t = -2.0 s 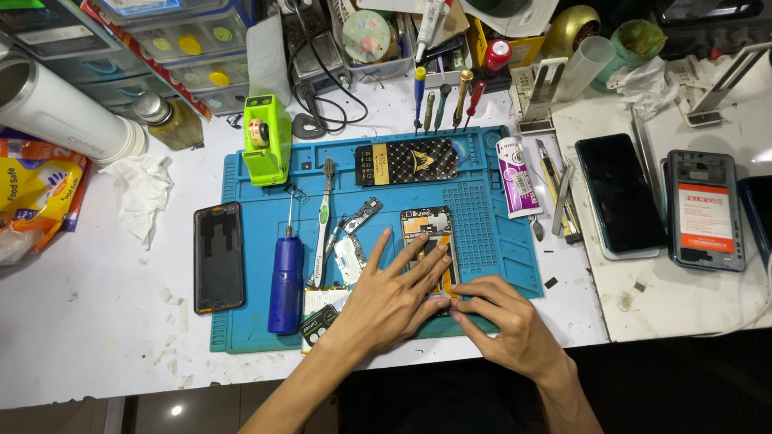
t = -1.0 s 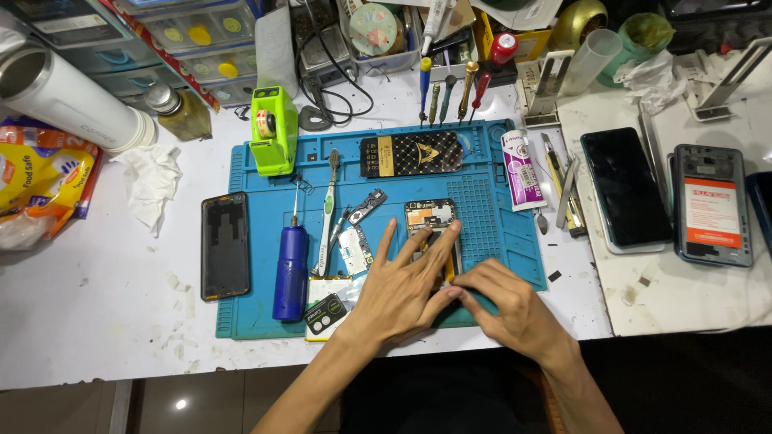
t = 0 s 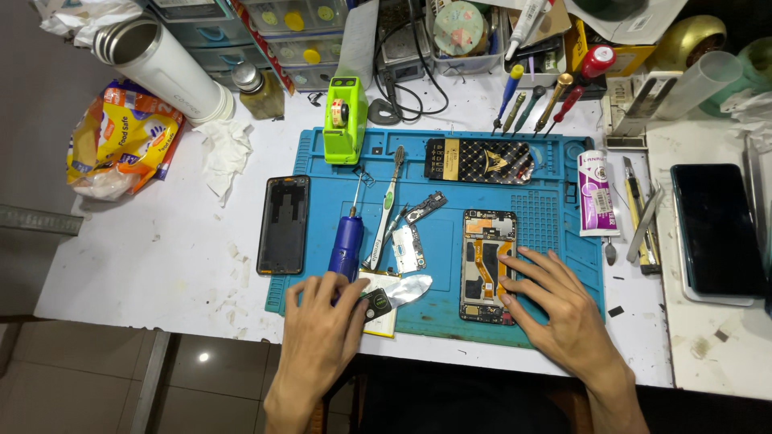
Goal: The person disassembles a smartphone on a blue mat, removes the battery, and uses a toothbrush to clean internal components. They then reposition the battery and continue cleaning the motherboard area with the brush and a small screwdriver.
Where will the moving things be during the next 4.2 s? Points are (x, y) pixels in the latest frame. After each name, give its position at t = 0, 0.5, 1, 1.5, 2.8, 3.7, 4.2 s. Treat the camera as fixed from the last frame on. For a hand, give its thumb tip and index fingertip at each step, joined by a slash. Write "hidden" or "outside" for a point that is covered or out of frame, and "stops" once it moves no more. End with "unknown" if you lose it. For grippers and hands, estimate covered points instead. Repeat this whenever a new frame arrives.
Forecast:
opened smartphone chassis: (487, 266) (487, 266) (487, 266) (487, 266) (502, 263) (503, 257) (500, 257)
white phone battery with green tab: (376, 304) (376, 304) (367, 286) (445, 275) (505, 269) (505, 265) (511, 272)
metal pry blade with black label: (392, 297) (392, 297) (392, 290) hidden (418, 271) stops
left hand: (365, 302)/(364, 283) (391, 321)/(347, 307) (362, 311)/(346, 279) (409, 281)/(412, 264) (483, 284)/(462, 290) (497, 301)/(488, 271) (494, 268)/(502, 231)
right hand: (503, 301)/(500, 288) (500, 302)/(498, 286) (503, 302)/(499, 286) (506, 303)/(501, 283) (520, 320)/(514, 284) (506, 280)/(505, 240) (508, 281)/(504, 240)

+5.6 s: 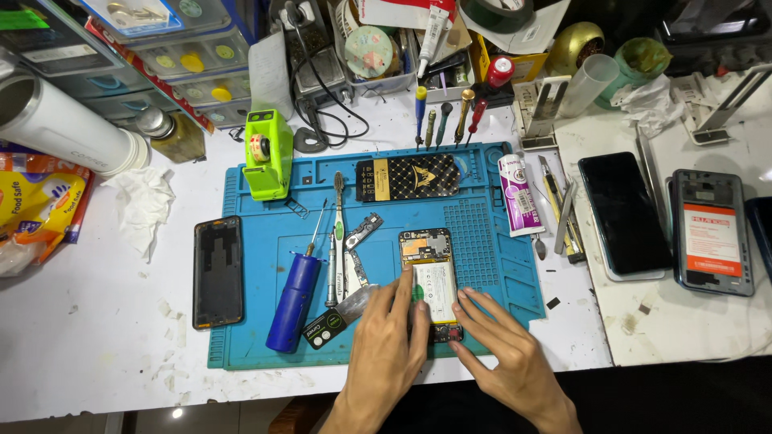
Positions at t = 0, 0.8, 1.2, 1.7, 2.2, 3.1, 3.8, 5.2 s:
narrow black speaker module: (363, 230) (363, 230) (363, 230) (363, 230) (358, 219) (514, 279) (491, 289) (447, 331)
left hand: (422, 304)/(412, 264) (451, 343)/(431, 286) (452, 348)/(434, 287) (350, 278)/(338, 271) (324, 246)/(337, 242) (465, 397)/(485, 332) (461, 387)/(472, 353) (424, 313)/(409, 348)
right hand: (451, 343)/(451, 307) (443, 302)/(439, 260) (441, 309)/(432, 266) (441, 311)/(433, 268) (468, 318)/(465, 317) (527, 284)/(525, 277) (503, 292)/(499, 287) (483, 342)/(467, 338)

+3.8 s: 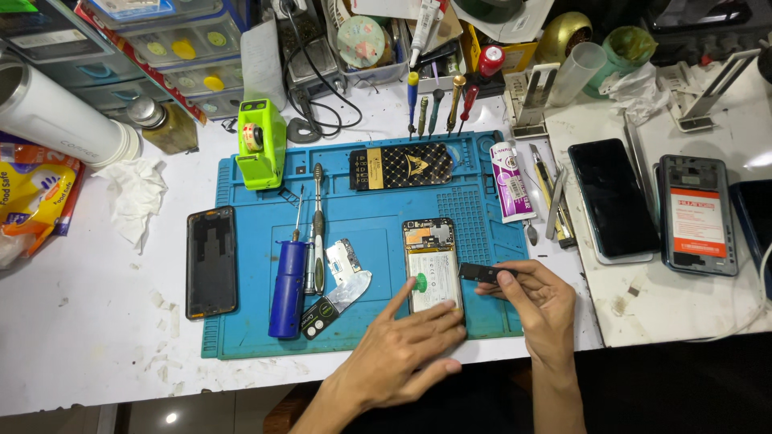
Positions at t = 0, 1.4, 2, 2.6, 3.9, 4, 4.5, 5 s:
white and green toothbrush: (318, 228) (318, 228) (318, 228) (318, 228) (390, 264) (395, 281) (377, 301) (347, 259)
narrow black speaker module: (486, 274) (443, 313) (442, 309) (437, 303) (454, 268) (456, 262) (444, 271) (445, 278)
left hand: (458, 365)/(468, 333) (421, 294)/(406, 329) (408, 291)/(419, 313) (393, 281)/(409, 297) (383, 284)/(384, 260) (385, 297)/(389, 272) (369, 314)/(372, 292) (336, 276)/(337, 256)
right hand: (498, 274)/(495, 269) (479, 320)/(463, 316) (481, 314)/(465, 311) (477, 308)/(460, 305) (455, 286)/(464, 275) (455, 285)/(472, 273) (453, 298)/(451, 262) (451, 298)/(450, 265)

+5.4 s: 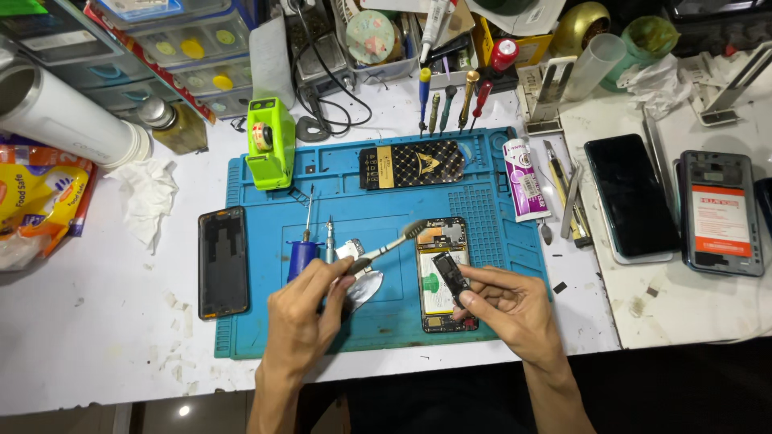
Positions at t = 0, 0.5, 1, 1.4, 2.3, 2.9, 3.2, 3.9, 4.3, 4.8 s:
white and green toothbrush: (359, 264) (385, 292) (385, 302) (380, 294) (374, 277) (364, 271) (377, 298) (393, 290) (374, 275) (385, 280)
narrow black speaker module: (452, 278) (454, 280) (453, 276) (453, 274) (451, 268) (464, 279) (460, 266) (452, 263) (479, 258) (517, 249)
left hand: (349, 278)/(352, 262) (377, 307)/(378, 286) (373, 315)/(377, 293) (366, 312)/(366, 291) (364, 292)/(367, 278) (353, 289)/(353, 272) (363, 311)/(364, 290) (383, 302)/(380, 284) (365, 293)/(363, 280) (372, 301)/(367, 294)
right hand: (461, 299)/(457, 267) (463, 301)/(459, 275) (464, 296)/(459, 265) (463, 296)/(458, 261) (458, 295)/(454, 268) (481, 302)/(454, 284) (469, 293)/(466, 266) (471, 283)/(469, 275) (490, 278)/(492, 261) (521, 269)/(524, 260)

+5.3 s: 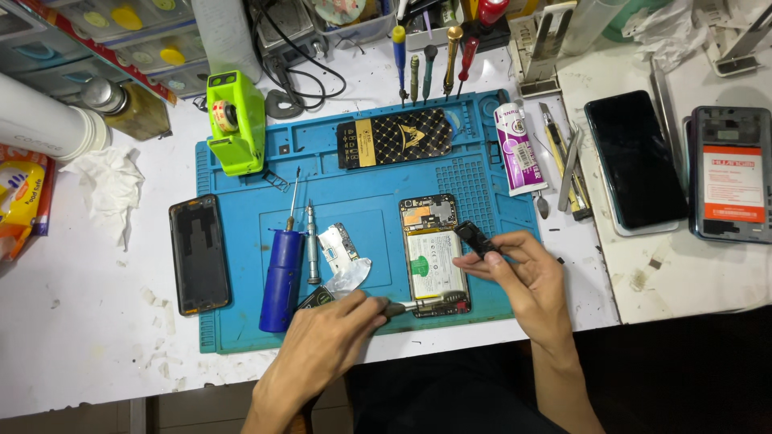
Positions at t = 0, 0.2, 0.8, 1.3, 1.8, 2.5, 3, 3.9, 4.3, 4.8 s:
white and green toothbrush: (391, 310) (374, 314) (364, 302) (323, 276) (352, 281) stops
narrow black speaker module: (478, 241) (465, 247) (453, 245) (449, 245) (442, 275) (441, 305) (445, 304) (443, 294) stops
left hand: (382, 321)/(378, 310) (364, 325)/(359, 317) (358, 318)/(349, 315) (329, 290)/(319, 294) (411, 259)/(426, 263) (417, 303)/(420, 307) (426, 314)/(426, 292) (423, 303)/(421, 291) stops
right hand: (488, 257)/(488, 250) (480, 259)/(479, 253) (470, 256)/(470, 250) (462, 260)/(465, 253) (470, 275)/(465, 280) (459, 318)/(457, 290) (467, 313)/(467, 298) (464, 305)/(462, 291) stops

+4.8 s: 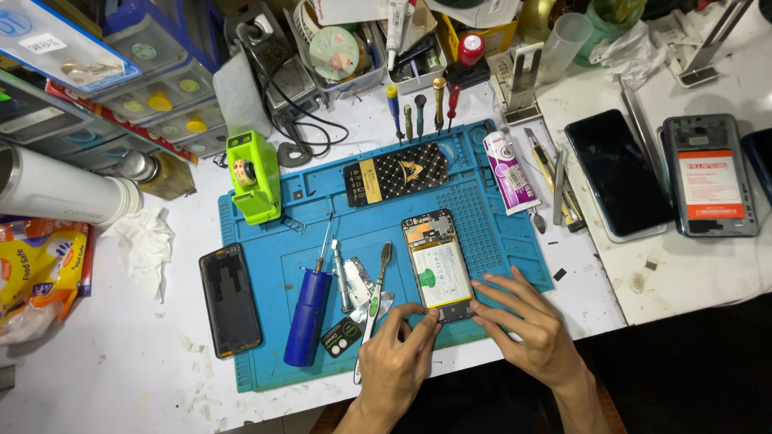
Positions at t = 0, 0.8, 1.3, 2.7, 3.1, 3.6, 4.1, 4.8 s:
black and silver motherboard cover: (358, 281) (358, 281) (358, 281) (358, 288) (351, 283) (433, 256) (448, 246) (435, 221)
blue electric rotary tool: (308, 317) (308, 317) (308, 317) (308, 317) (316, 325) (312, 287) stops
left hand: (436, 322)/(432, 313) (439, 323)/(433, 312) (436, 326)/(431, 303) (321, 299)/(349, 259) (323, 275)/(338, 272) (407, 248)/(424, 250) (436, 288)/(445, 215) (420, 239)/(420, 243)
right hand: (475, 320)/(471, 308) (481, 319)/(477, 303) (479, 317)/(473, 304) (466, 300)/(469, 300) (467, 295)/(472, 298) (449, 266)/(434, 237) (456, 252)/(445, 232) (449, 229)/(450, 243)

